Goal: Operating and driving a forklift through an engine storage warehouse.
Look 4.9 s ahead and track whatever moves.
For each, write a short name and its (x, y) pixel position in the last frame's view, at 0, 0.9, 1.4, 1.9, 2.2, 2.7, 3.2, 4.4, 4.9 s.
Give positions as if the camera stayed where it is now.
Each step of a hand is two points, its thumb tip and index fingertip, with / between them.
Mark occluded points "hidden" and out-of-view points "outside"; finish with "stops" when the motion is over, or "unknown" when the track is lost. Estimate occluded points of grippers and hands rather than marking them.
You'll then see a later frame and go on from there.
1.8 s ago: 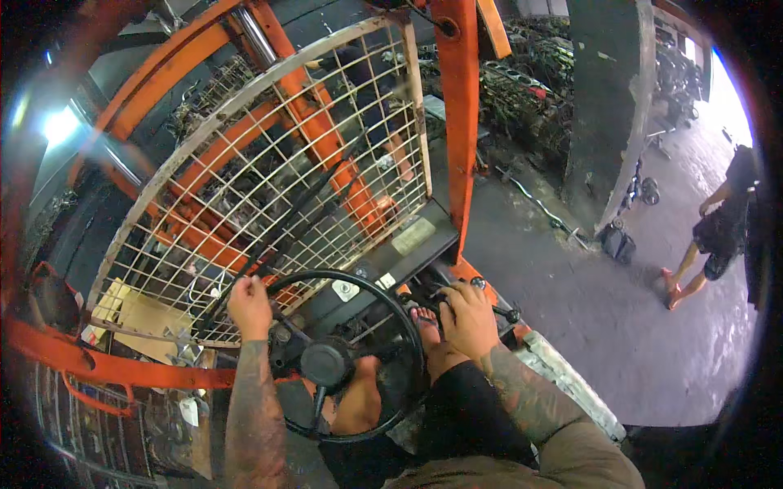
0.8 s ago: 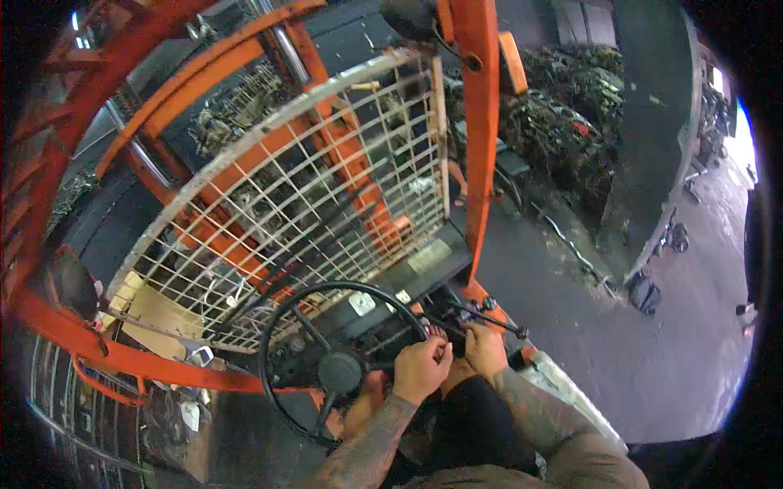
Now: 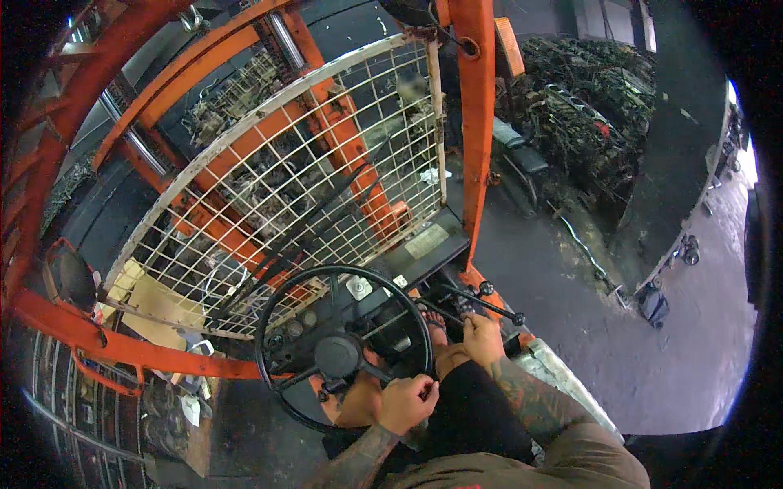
black steering wheel: (343, 350) (344, 349) (342, 350) (344, 353) (347, 353) (350, 352) (350, 346) (347, 319) (347, 315)
black ball-knob control lever: (450, 317) (450, 314) (450, 312) (453, 307) (456, 302) (453, 305) (449, 301) (447, 275) (441, 275)
left hand: (439, 385)/(432, 386) (296, 396)/(293, 398) (274, 373)/(270, 375) (276, 373)/(273, 376) (278, 373)/(275, 377) (278, 375)/(277, 378) (283, 371)/(281, 375) (304, 353)/(302, 355) (289, 351)/(294, 358)
right hand: (468, 321)/(465, 316) (465, 318)/(462, 314) (466, 316)/(463, 312) (469, 313)/(466, 310) (471, 306)/(470, 306) (468, 308)/(472, 310) (464, 302)/(464, 300) (457, 270)/(457, 274) (455, 275)/(455, 274)

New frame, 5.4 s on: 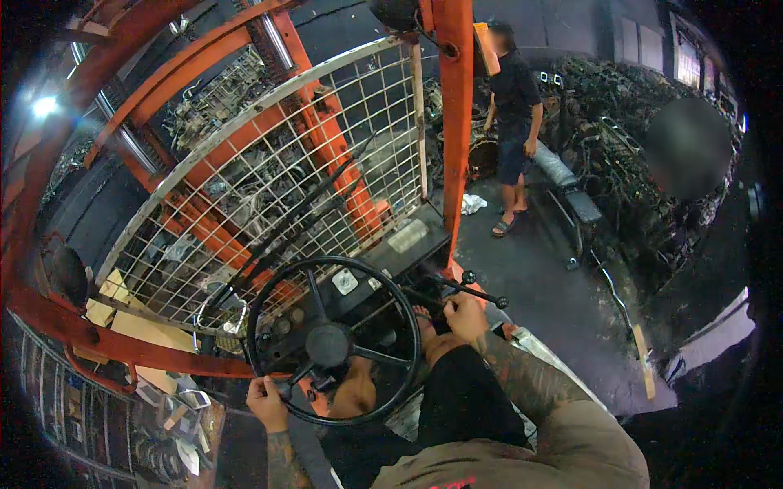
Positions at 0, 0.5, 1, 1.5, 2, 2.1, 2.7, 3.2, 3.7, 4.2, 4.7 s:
left hand: (266, 376)/(272, 383) (264, 374)/(270, 381) (267, 375)/(272, 383) (267, 375)/(272, 382) (267, 375)/(272, 382) (266, 375)/(272, 381) (268, 375)/(274, 383) (299, 394)/(301, 400) (307, 397)/(306, 401) (306, 397)/(307, 402) (320, 401)/(323, 402)
right hand: (447, 304)/(448, 300) (446, 304)/(446, 298) (449, 304)/(450, 301) (448, 304)/(448, 299) (448, 303)/(448, 301) (448, 302)/(448, 300) (451, 301)/(452, 299) (472, 310)/(472, 300) (466, 336)/(467, 329) (437, 362)/(440, 348) (436, 357)/(439, 341)

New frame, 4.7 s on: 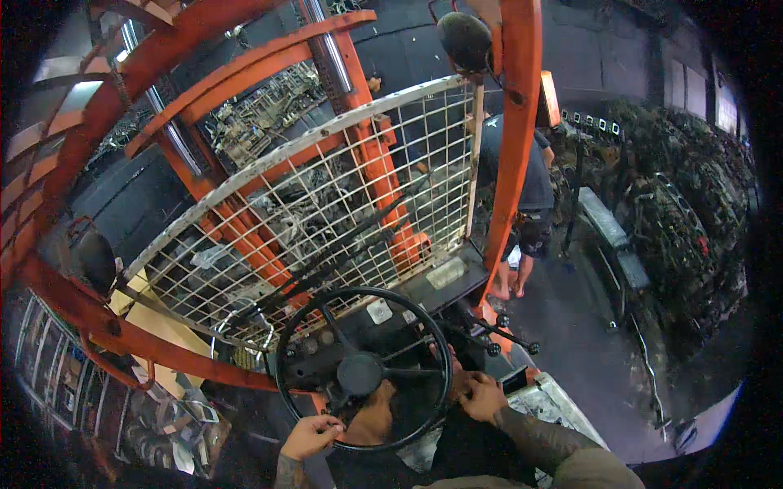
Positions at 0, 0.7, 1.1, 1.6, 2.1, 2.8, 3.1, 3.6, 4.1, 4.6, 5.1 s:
black ball-knob control lever: (475, 340) (475, 340) (475, 340) (471, 336) (480, 332) (478, 318) (478, 316) (473, 314) (477, 332) stops
left hand: (341, 428)/(342, 429) (375, 454)/(382, 434) (424, 442)/(422, 422) (472, 368)/(459, 346) (467, 384)/(456, 372) (466, 394)/(454, 385) (466, 393)/(453, 385) (467, 392)/(454, 385) (429, 414)/(414, 393) (340, 411)/(326, 398) (338, 410)/(318, 396)
right hand: (460, 396)/(465, 381) (638, 113)/(607, 96) (509, 320)/(505, 301) (483, 346)/(483, 326) (492, 343)/(488, 330) (489, 326)/(490, 321) (488, 323)/(490, 318) (485, 319)/(489, 316) (488, 342)/(493, 332) (462, 385)/(463, 375) (458, 386)/(461, 378)

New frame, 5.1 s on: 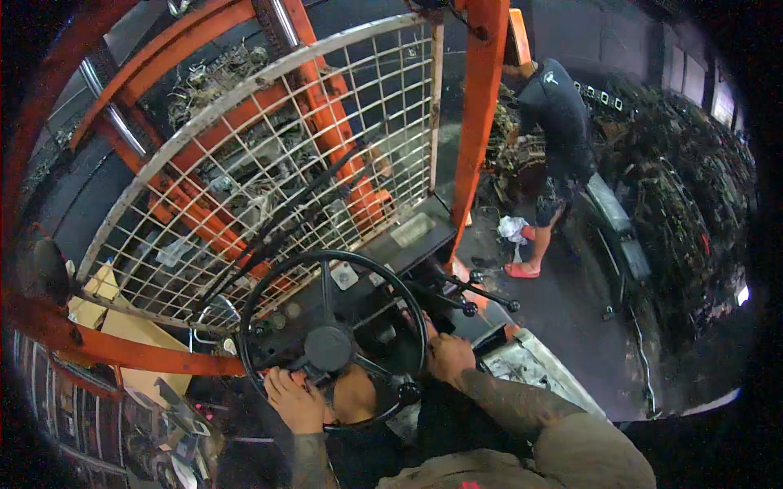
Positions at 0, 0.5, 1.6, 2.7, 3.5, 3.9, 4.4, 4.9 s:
long black ball-knob lever: (489, 296) (489, 296) (489, 296) hidden (483, 305) (480, 306) stops
left hand: (307, 384)/(286, 371) (293, 376)/(277, 368) (308, 375)/(288, 365) (309, 374)/(288, 362) (309, 374)/(289, 364) (308, 374)/(287, 363) (311, 375)/(291, 364) (300, 375)/(283, 361)
right hand: (431, 354)/(435, 345) (445, 322)/(448, 309) (450, 301)/(453, 290) (450, 301)/(458, 297) (490, 299)/(499, 306) (488, 301)/(499, 309) (491, 303)/(500, 311) (488, 306)/(497, 305)

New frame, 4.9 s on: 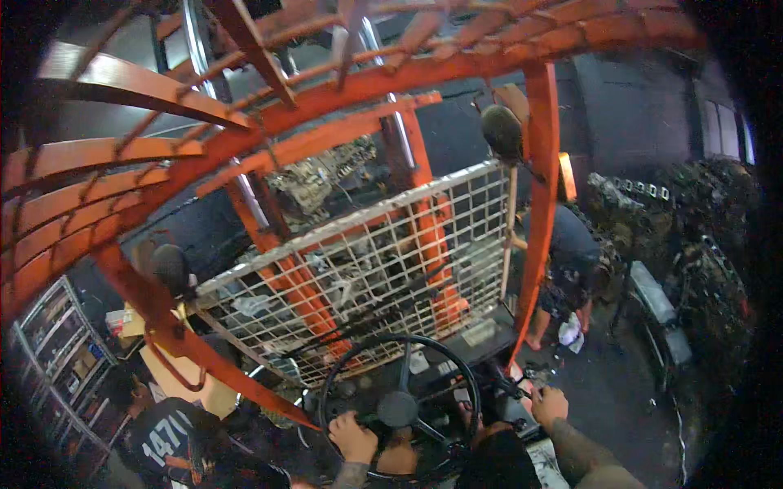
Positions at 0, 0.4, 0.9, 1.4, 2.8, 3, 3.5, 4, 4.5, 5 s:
left hand: (365, 427)/(353, 413) (367, 328)/(353, 295) outside outside/(476, 487) (375, 445)/(366, 434) (376, 445)/(368, 438) (379, 444)/(374, 444) stops
right hand: (533, 392)/(542, 392) (533, 378)/(539, 375) (533, 386)/(536, 379) (477, 446)/(478, 436) (476, 440)/(478, 434) (475, 438)/(476, 434) (480, 437)/(483, 435) (480, 442)/(484, 435) (477, 441)/(481, 434) (475, 443)/(476, 437)

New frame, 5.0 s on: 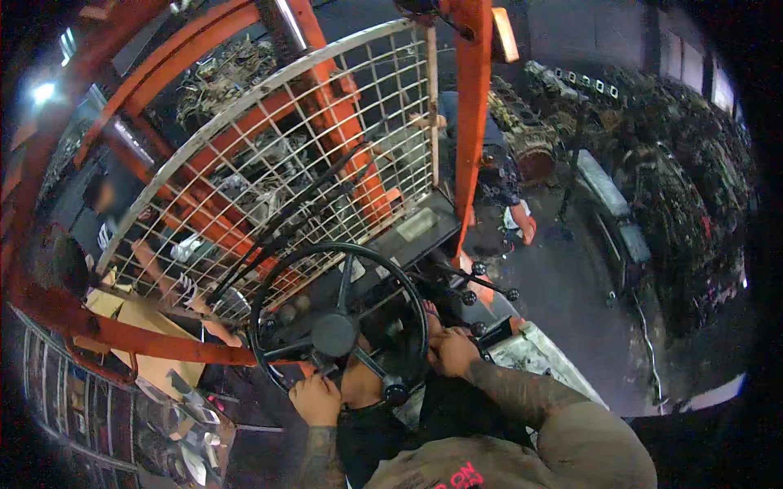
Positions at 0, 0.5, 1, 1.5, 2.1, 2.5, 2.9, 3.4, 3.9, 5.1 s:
left hand: (327, 379)/(322, 379) (324, 380)/(320, 381) (323, 379)/(319, 380) (416, 366)/(417, 352) (417, 380)/(408, 381) (409, 374)/(406, 379) (409, 377)/(404, 380) (406, 378)/(401, 383) (406, 378)/(398, 384) (399, 379)/(391, 386)
right hand: (433, 356)/(432, 349) (429, 355)/(430, 350) (429, 352)/(430, 345) (440, 342)/(443, 332) (446, 337)/(452, 332) (452, 335)/(459, 328) (452, 331)/(459, 326) (451, 337)/(455, 333) (447, 337)/(451, 329) (440, 344)/(442, 332)

